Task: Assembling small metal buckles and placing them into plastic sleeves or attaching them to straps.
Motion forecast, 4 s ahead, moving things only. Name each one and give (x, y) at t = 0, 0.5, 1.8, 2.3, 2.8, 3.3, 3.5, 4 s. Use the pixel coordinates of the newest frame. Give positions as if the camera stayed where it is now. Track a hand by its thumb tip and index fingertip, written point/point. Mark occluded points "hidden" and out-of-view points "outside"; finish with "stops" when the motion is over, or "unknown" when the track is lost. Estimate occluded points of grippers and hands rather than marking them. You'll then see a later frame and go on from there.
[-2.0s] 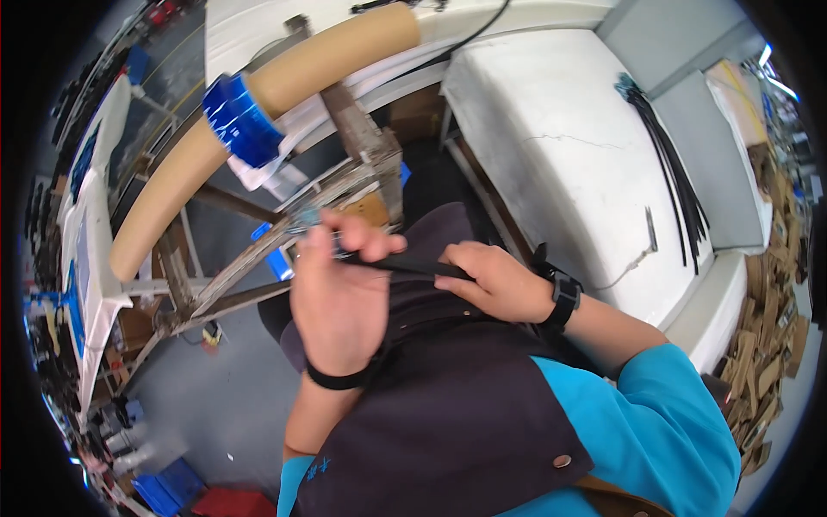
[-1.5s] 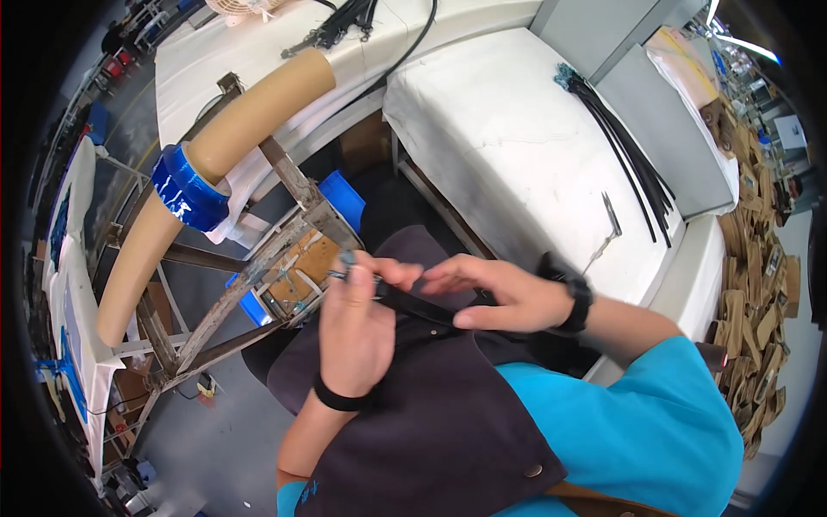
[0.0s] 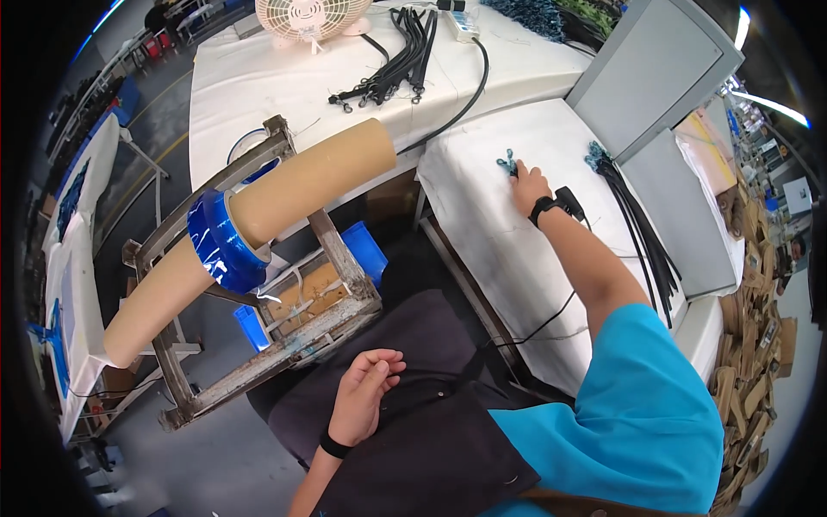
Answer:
black strap with metal snap hook: (519, 174) (509, 167) (562, 226) stops
black strap with metal snap hook: hidden hidden outside (487, 275) (376, 426) (349, 426) (366, 427) (362, 419)
left hand: (382, 362)/(392, 356) (387, 353)/(396, 348) (366, 362)/(375, 353) (378, 397)/(382, 367) (345, 424)/(359, 404) (332, 434)/(328, 410) (328, 430)/(323, 409) (350, 432)/(342, 411)
right hand: (510, 179)/(521, 166) (504, 178)/(513, 154) outside (490, 243)/(441, 207) (380, 401)/(366, 382) (360, 422)/(355, 419) (408, 423)/(406, 419) (352, 432)/(340, 404)

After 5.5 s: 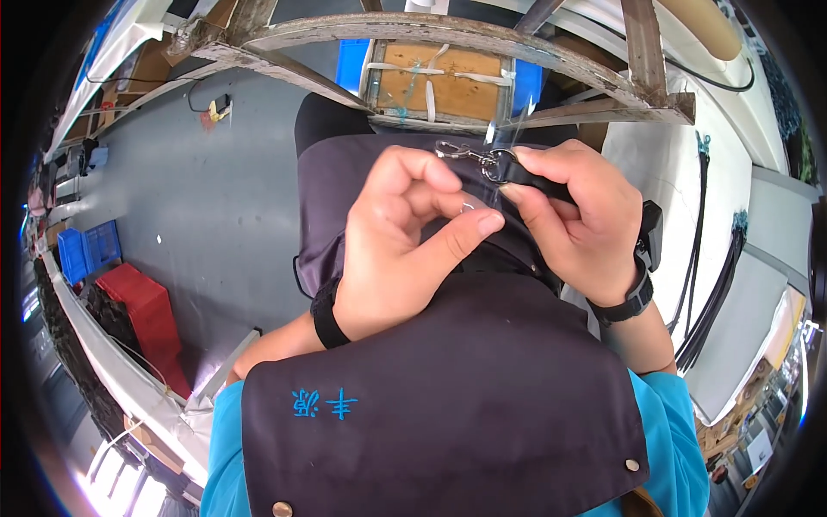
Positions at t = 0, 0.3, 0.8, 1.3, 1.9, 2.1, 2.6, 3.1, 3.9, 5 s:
black strap with metal snap hook: (536, 178) (535, 180) (530, 211) (524, 220) (543, 210) (535, 211) (547, 224) (535, 219) (552, 219) (548, 211)
clear bluish plastic film strip: (501, 149) (512, 136) (499, 147) (523, 146) (530, 138) (515, 166) (533, 128) (517, 172) (526, 131) (535, 143)
left hand: (487, 220)/(471, 187) (482, 214)/(486, 189) (488, 203)/(486, 189) (511, 185)/(496, 163) (520, 194)/(526, 182) (501, 202)/(508, 183) (522, 152)/(525, 153) (500, 207)/(505, 182) (510, 173)/(514, 168) (511, 177)/(523, 169)
right hand: (513, 190)/(526, 159) (514, 190)/(527, 160) (516, 214)/(518, 186) (512, 238)/(532, 214) (539, 217)/(556, 213) (527, 203)/(537, 206) (529, 239)/(543, 213) (522, 198)/(539, 225) (536, 223)/(546, 208) (546, 208)/(556, 220)

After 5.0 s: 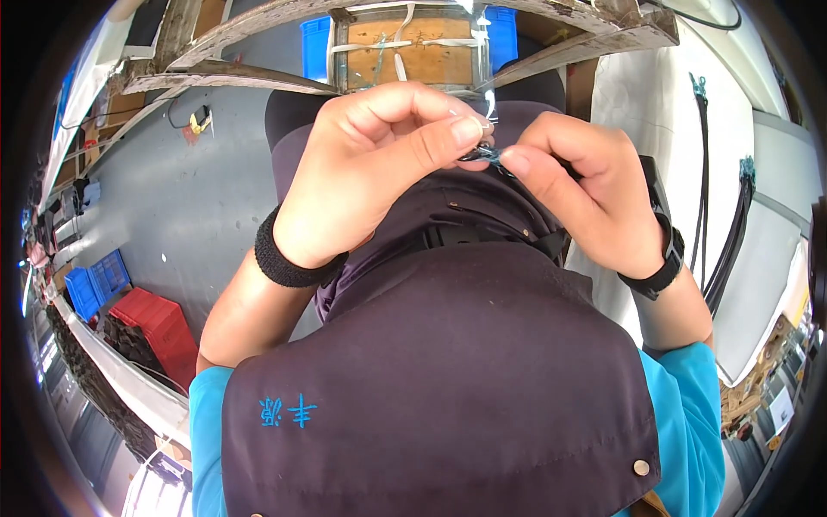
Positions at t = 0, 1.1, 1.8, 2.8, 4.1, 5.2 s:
black strap with metal snap hook: (514, 168) (524, 192) (512, 221) (533, 208) (547, 217) (716, 312)
small metal thread snips: hidden hidden (681, 278) (476, 142) (678, 183) (695, 193)
clear bluish plastic film strip: (483, 90) (471, 105) (396, 111) (448, 78) hidden hidden
left hand: (459, 135)/(475, 123) (457, 180)/(466, 143) (395, 171)/(393, 146) (445, 199)/(440, 162) (453, 179)/(463, 171) (495, 157)/(506, 116)
right hand: (511, 165)/(529, 177) (498, 157)/(491, 199) (680, 271)/(687, 281) (505, 141)/(510, 178) (676, 184)/(682, 188) (720, 268)/(722, 250)

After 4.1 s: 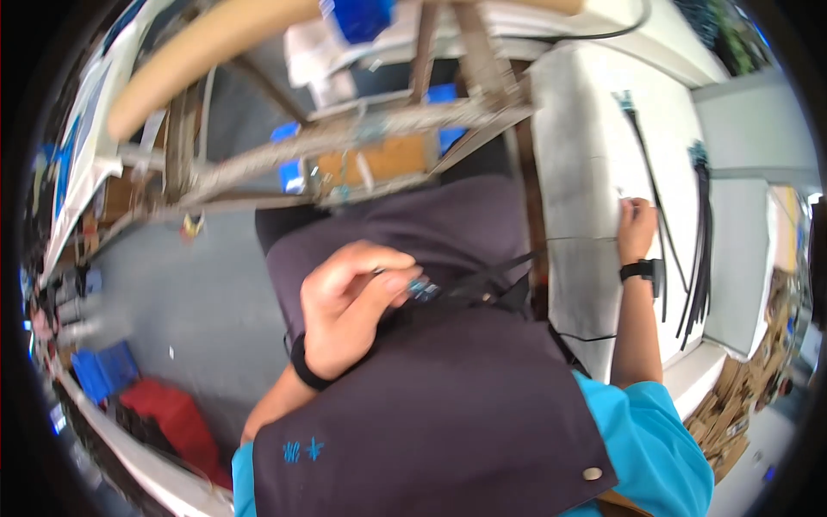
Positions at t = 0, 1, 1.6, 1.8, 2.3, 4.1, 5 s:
black strap with metal snap hook: (472, 282) (675, 302) (672, 149) (634, 110) hidden hidden (659, 193)
left hand: (395, 271)/(402, 263) (431, 244)/(436, 206) (406, 237)/(413, 220) (393, 235)/(397, 223) (397, 233)/(400, 222) unknown
right hand: (624, 202)/(632, 203) (669, 265)/(668, 247) (658, 138)/(662, 133) (621, 108)/(627, 104) (622, 65)/(627, 55) outside unknown

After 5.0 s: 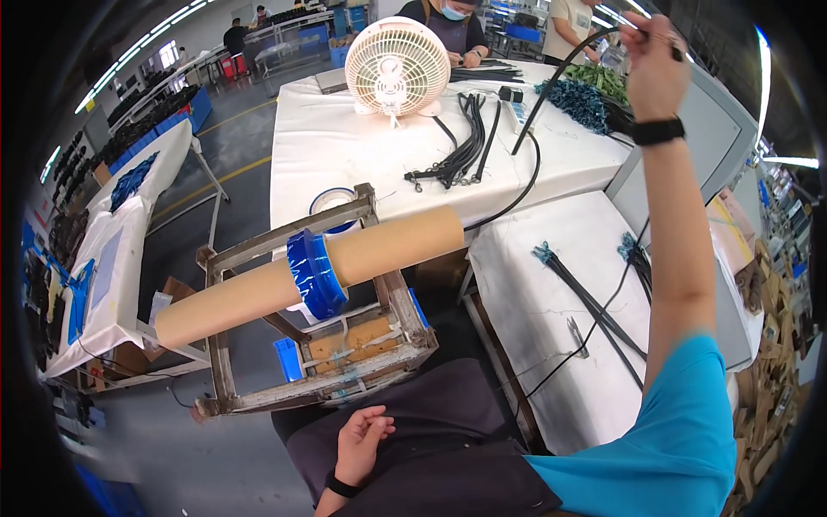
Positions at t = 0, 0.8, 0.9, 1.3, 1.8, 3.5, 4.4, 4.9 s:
black strap with metal snap hook: (575, 54) (434, 423) (428, 427) (415, 445) (394, 449) (399, 472) (407, 449) (404, 443)
left hand: (380, 421)/(381, 410) (391, 437)/(386, 405) (391, 441)/(385, 415) (344, 449)/(338, 436) (352, 455)/(339, 438) outside/(331, 495) (354, 449)/(342, 439) (350, 439)/(346, 426)
right hand: (657, 22)/(635, 20) (399, 432)/(401, 416) (395, 434)/(398, 417) (465, 453)/(464, 434) (386, 466)/(375, 448) (408, 440)/(398, 427) (404, 458)/(394, 439) (404, 455)/(395, 433)

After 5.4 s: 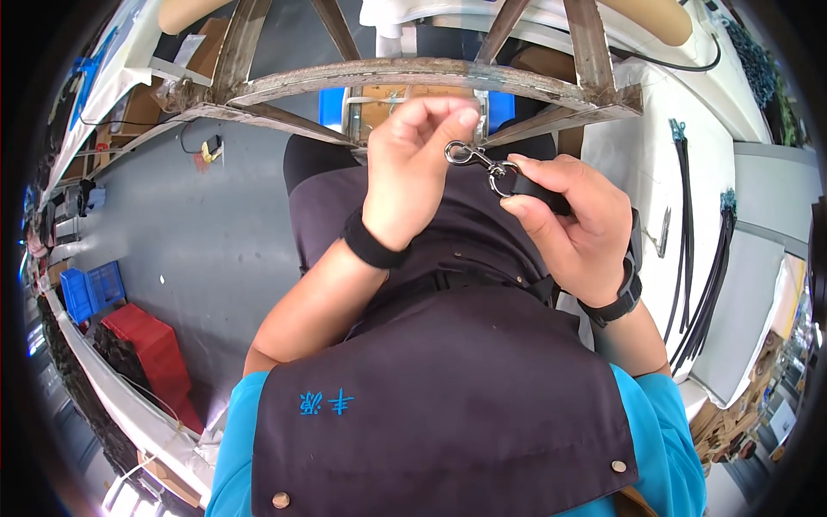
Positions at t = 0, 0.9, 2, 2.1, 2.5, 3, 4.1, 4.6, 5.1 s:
black strap with metal snap hook: (536, 190) (498, 190) (498, 226) (491, 233) (502, 241) (508, 219) (517, 221) (524, 223) (514, 232)
clear bluish plastic film strip: (476, 114) (467, 145) (466, 178) (477, 184) (481, 136) (474, 151) (468, 164) (492, 180) (478, 154)
left hand: (467, 121)/(464, 108) (449, 234)/(451, 205) (455, 206)/(437, 186) (462, 203)/(443, 188) (487, 175)/(491, 178) (467, 212)/(472, 191) (461, 202)/(463, 182) (474, 203)/(480, 190) (457, 208)/(467, 191)
right hand: (505, 206)/(520, 165) (490, 208)/(489, 169) (475, 243)/(480, 208) (473, 248)/(483, 221) (485, 254)/(495, 231) (494, 211)/(504, 220) (497, 241)/(506, 198) (509, 232)/(513, 212) (494, 249)/(499, 208)

